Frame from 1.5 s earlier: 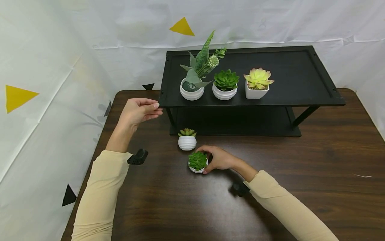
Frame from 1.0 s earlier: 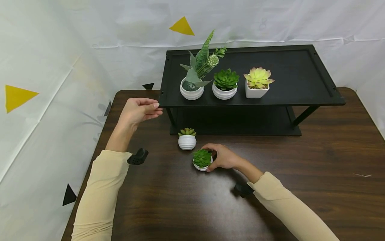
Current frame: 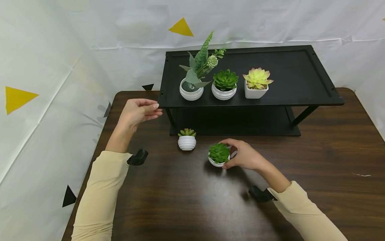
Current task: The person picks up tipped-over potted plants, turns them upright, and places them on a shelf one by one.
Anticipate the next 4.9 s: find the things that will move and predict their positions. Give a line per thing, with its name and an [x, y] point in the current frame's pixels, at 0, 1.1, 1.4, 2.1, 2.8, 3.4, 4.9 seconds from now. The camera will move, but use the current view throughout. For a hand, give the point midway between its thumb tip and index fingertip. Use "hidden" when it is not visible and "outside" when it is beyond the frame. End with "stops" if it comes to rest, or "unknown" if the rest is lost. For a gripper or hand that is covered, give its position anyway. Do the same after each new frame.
green succulent in round white ribbed pot: [219, 155] [248, 138] [258, 131] [283, 113] [289, 95] [289, 91] [285, 84]
right hand: [221, 154] [247, 140] [257, 133] [281, 116] [286, 100] [287, 94] [283, 88]

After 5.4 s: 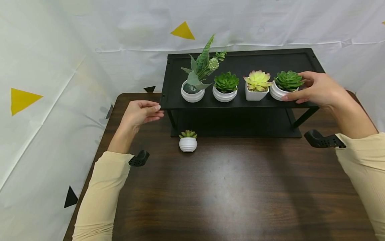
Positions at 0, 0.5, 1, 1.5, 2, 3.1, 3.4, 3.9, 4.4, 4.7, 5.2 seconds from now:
right hand: [283, 90] [290, 90] [292, 98] [293, 102] [292, 106] [271, 119] [258, 125] [238, 137] [226, 145] [221, 148] [214, 149]

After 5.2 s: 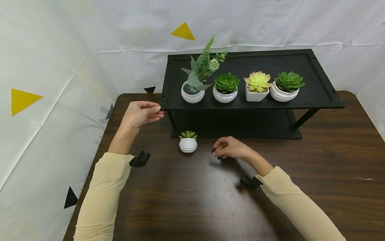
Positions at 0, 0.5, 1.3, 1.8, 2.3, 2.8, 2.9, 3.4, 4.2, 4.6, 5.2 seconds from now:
reddish succulent in round white ribbed pot: [188, 142] [188, 142] [188, 142] [188, 142] [188, 142] [189, 142] [189, 143] [188, 146] [190, 151] [191, 153] [190, 154]
right hand: [214, 150] [206, 149] [197, 146] [195, 145] [193, 143] [193, 145] [193, 145] [193, 146] [195, 153] stops

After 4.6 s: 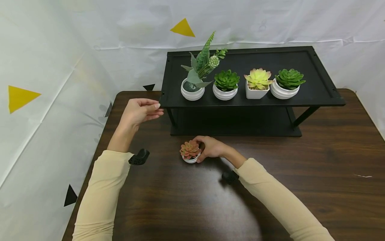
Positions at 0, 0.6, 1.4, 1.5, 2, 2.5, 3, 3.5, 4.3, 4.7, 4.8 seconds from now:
reddish succulent in round white ribbed pot: [191, 151] [190, 153] [188, 153] [188, 153] [188, 153] [191, 152] [197, 150] [203, 149] [218, 145] [233, 137] [238, 135]
right hand: [195, 152] [194, 152] [192, 153] [192, 153] [192, 153] [194, 152] [199, 152] [206, 151] [220, 148] [234, 141] [238, 139]

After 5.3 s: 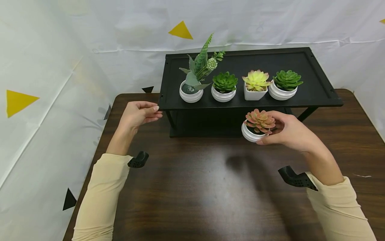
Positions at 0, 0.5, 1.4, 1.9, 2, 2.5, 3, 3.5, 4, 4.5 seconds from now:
reddish succulent in round white ribbed pot: [257, 126] [281, 116] [319, 99] [322, 90] [322, 89] [321, 84] stops
right hand: [256, 131] [280, 123] [312, 105] [317, 98] [316, 96] [312, 91] [313, 86] [313, 89] [320, 87] unknown

